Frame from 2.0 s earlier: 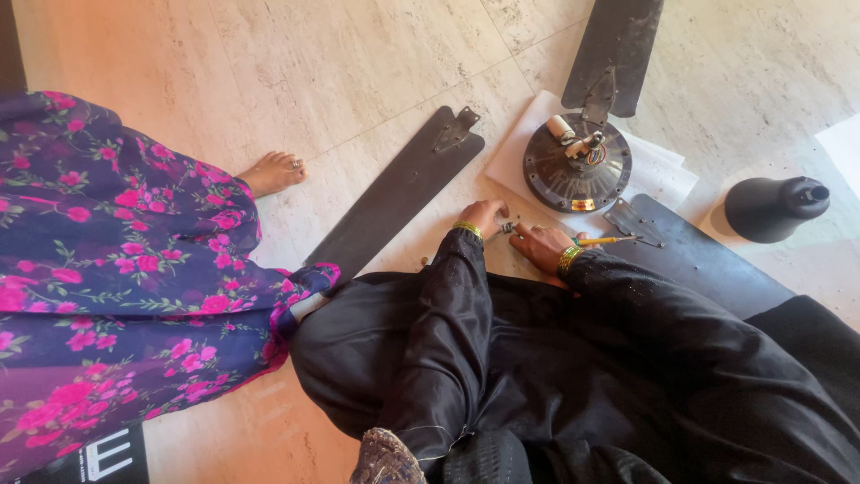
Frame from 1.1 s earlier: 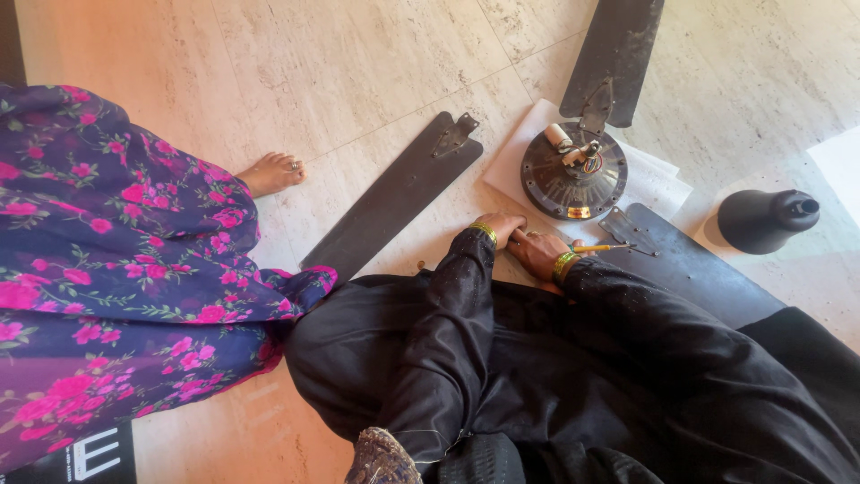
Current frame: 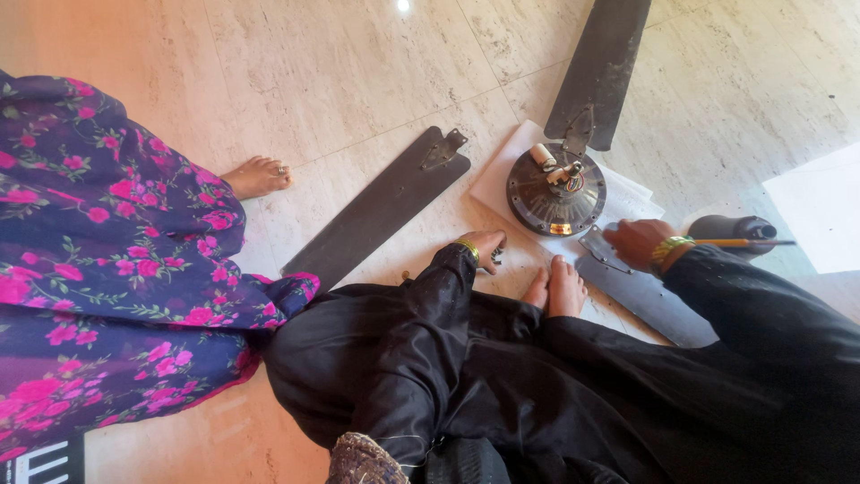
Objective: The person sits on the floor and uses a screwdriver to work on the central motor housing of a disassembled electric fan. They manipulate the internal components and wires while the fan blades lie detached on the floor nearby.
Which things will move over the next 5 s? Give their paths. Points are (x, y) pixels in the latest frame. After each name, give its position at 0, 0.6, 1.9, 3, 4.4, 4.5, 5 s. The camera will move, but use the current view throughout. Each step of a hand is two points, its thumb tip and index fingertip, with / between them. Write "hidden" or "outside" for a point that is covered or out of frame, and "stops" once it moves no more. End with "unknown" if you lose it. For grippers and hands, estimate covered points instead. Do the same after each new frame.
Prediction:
green-handled screwdriver: (719, 242) hidden (687, 213) (585, 243) (571, 171) (570, 172) (558, 184)
detached dark fan blade: (648, 296) (656, 292) (705, 247) (396, 154) (374, 194) (372, 195) (382, 189)
left hand: (494, 272)/(500, 245) (500, 261)/(500, 245) (531, 244)/(520, 215) (293, 231)/(291, 229) (284, 248)/(281, 251) (284, 247)/(275, 250) (342, 197)/(329, 185)
right hand: (617, 249)/(613, 240) (631, 266)/(646, 242) (557, 216)/(590, 217) (483, 236)/(486, 210) (562, 174)/(568, 160) (563, 176)/(567, 162) (552, 194)/(559, 161)

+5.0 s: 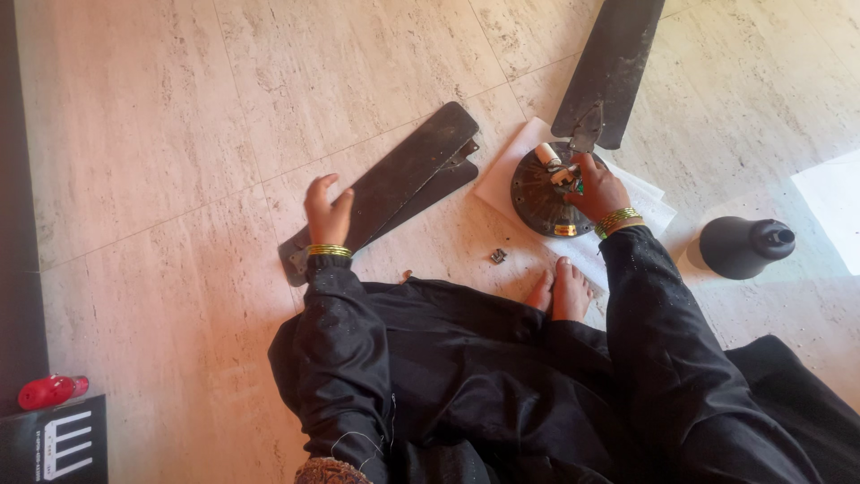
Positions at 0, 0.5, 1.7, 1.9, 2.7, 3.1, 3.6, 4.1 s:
green-handled screwdriver: (574, 186) hidden hidden hidden (578, 178) (599, 174) (627, 170) (657, 166)
left hand: (350, 191)/(337, 178) (459, 263)/(458, 235) (457, 267)/(455, 240) (458, 266)/(456, 239) (458, 270)/(456, 244) (458, 272)/(455, 245) stops
right hand: (567, 195)/(577, 161) (562, 182)/(585, 158) (566, 189)/(584, 157) (569, 190)/(576, 150) (565, 193)/(568, 155) (561, 193)/(578, 163) (558, 189)/(585, 170) (700, 102)/(696, 117)

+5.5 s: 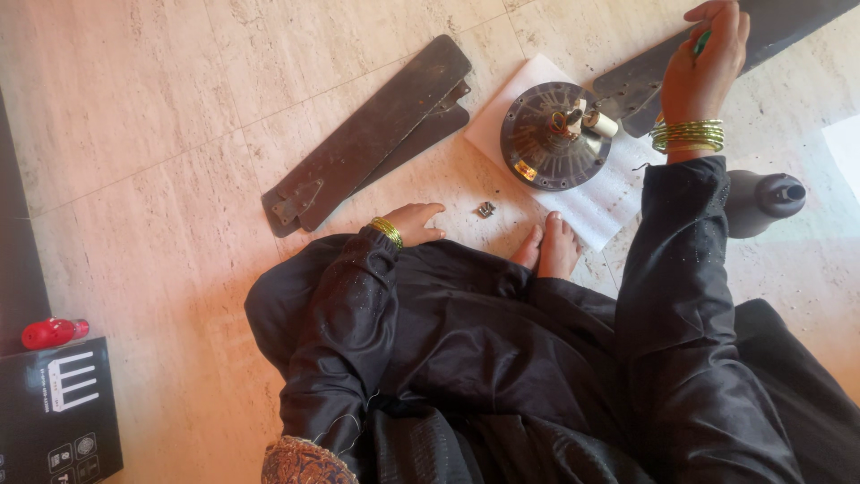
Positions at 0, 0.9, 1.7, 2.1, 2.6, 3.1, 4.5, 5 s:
green-handled screwdriver: (692, 51) (659, 87) (633, 93) (628, 94) (622, 97) (623, 90) (639, 81) (633, 80)
right hand: (702, 55)/(696, 26) (689, 59)/(699, 47) (651, 73)/(657, 74) (644, 79)/(651, 74) (633, 83)/(640, 82) (640, 51)/(646, 57) (651, 64)/(675, 38) (650, 64)/(664, 37)

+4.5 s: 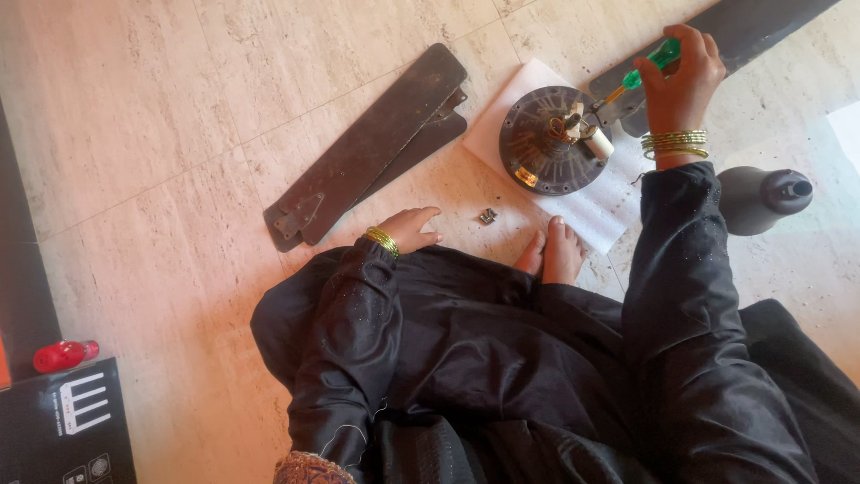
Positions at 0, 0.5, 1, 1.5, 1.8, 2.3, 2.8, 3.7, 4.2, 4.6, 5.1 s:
green-handled screwdriver: (630, 82) (624, 81) (624, 80) (617, 86) (618, 87) (622, 78) (622, 84) (630, 97) (615, 98) (626, 96) (632, 82)
left hand: (439, 238)/(438, 209) (438, 238)/(437, 211) (438, 238)/(437, 211) (438, 239)/(436, 211) (437, 239)/(436, 212) (437, 238)/(435, 211) (504, 268)/(512, 228) (522, 247)/(520, 227) (530, 261)/(530, 239) (531, 260)/(530, 241) (536, 256)/(527, 248)
right hand: (642, 65)/(664, 38) (641, 65)/(653, 38) (642, 65)/(649, 38) (633, 70)/(635, 46) (639, 70)/(634, 52) (643, 40)/(655, 29) (654, 24)/(633, 58) (686, 29)/(658, 76) (635, 39)/(629, 51) (652, 47)/(671, 60) (659, 51)/(673, 49)

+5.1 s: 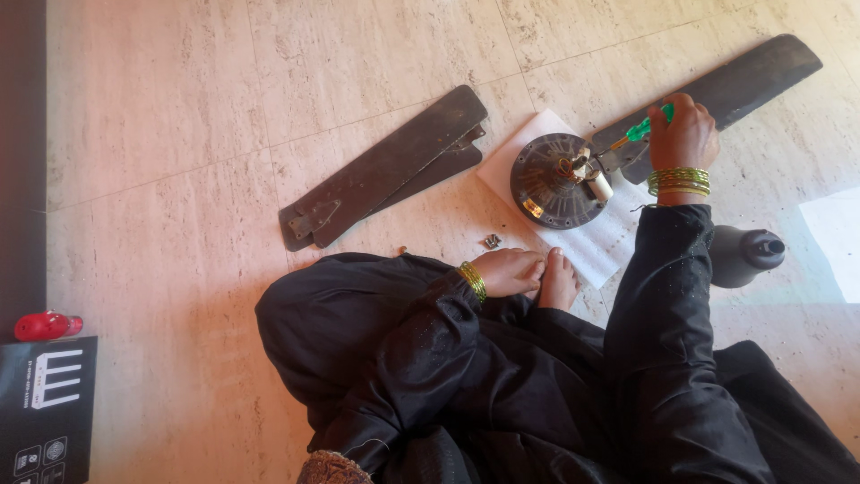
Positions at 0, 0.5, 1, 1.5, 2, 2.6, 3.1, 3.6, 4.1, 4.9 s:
left hand: (539, 278)/(530, 270) (538, 280)/(533, 268) (537, 282)/(532, 271) (532, 286)/(533, 268) (533, 287)/(532, 270) (531, 290)/(539, 260) (529, 292)/(532, 268) stops
right hand: (658, 111)/(669, 111) (662, 103)/(677, 120) (644, 93)/(636, 114) (655, 97)/(660, 121) (651, 111)/(659, 115) (640, 121)/(639, 115) (619, 94)/(632, 106) (667, 114)/(657, 121) (636, 120)/(646, 119) (660, 126)/(668, 123)

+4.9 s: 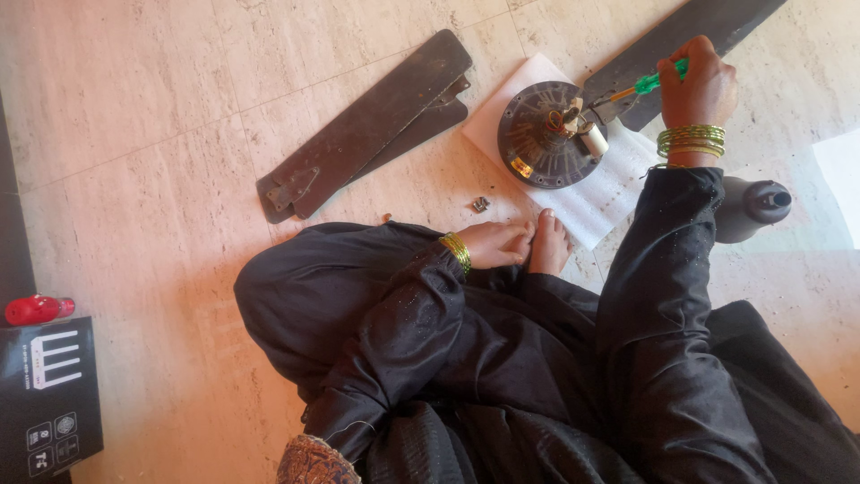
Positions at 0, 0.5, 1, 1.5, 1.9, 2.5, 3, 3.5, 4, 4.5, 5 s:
green-handled screwdriver: (640, 87) (653, 90) (660, 98) (633, 78) (602, 84) (636, 86) (638, 81) (624, 70) (628, 84) (648, 84) (648, 78)
right hand: (667, 65)/(676, 61) (691, 68)/(702, 65) (702, 79)/(712, 81) (649, 57)/(663, 49) (600, 65)/(612, 62) (658, 72)/(668, 68) (657, 64)/(675, 56) (608, 52)/(624, 45) (665, 41)/(659, 46) (713, 38)/(699, 30) (700, 38)/(712, 57)

